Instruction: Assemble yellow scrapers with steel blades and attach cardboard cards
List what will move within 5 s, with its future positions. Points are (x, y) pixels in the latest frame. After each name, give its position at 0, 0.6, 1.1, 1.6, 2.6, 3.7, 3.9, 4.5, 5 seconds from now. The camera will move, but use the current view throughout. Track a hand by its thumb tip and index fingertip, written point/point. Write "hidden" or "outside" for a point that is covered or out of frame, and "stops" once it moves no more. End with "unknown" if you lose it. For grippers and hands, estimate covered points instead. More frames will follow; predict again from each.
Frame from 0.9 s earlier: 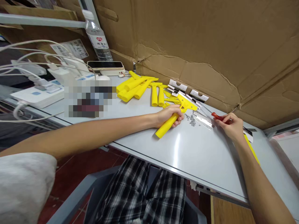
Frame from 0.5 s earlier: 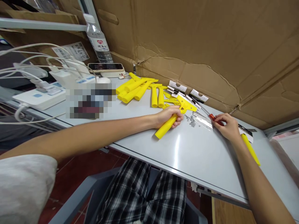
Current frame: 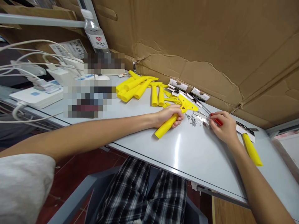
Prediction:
yellow plastic scraper: (173, 119) (176, 119) (177, 124) (179, 126) (180, 126) (182, 121) (185, 115) (185, 123) (179, 118)
steel scraper blade: (203, 119) (203, 120) (201, 118) (197, 115) (198, 118) (196, 117) (196, 117) (202, 122) (199, 108)
left hand: (184, 118)/(180, 112) (187, 107)/(187, 112) (191, 118)/(186, 122) (193, 123)/(189, 125) (193, 126)/(187, 129) (187, 124)/(192, 109) (184, 118)/(194, 112) (185, 126)/(197, 126) (191, 117)/(192, 109)
right hand: (211, 120)/(210, 119) (202, 125)/(200, 125) (205, 122)/(204, 120) (196, 124)/(196, 122) (194, 125)/(200, 120) (199, 124)/(201, 121) (201, 122)/(201, 120) (202, 120)/(203, 120) (200, 124)/(196, 122)

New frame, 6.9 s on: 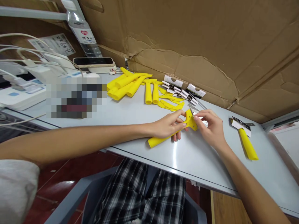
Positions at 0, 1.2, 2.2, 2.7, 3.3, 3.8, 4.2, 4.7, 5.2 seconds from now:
yellow plastic scraper: (174, 129) (174, 131) (171, 119) (170, 120) stops
red-handled screwdriver: (206, 110) (206, 110) (207, 110) (232, 103) (228, 108) stops
left hand: (189, 125)/(186, 120) (190, 127)/(187, 122) (180, 107)/(178, 103) (179, 109)/(178, 105) stops
right hand: (196, 117)/(193, 117) (191, 120)/(191, 119) (210, 115)/(211, 114) (248, 102)/(249, 103) (251, 107)/(259, 105) (249, 107)/(256, 106) stops

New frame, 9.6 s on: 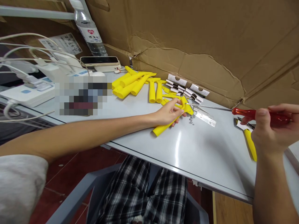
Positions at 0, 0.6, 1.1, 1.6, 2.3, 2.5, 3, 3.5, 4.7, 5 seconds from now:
right hand: (253, 114)/(270, 112) (250, 114)/(265, 110) (242, 118)/(266, 108) (250, 115)/(265, 115) (253, 114)/(268, 117) (252, 114)/(266, 117) (253, 115)/(262, 111) (253, 114)/(268, 110) (249, 116)/(269, 106) (258, 113)/(268, 114)

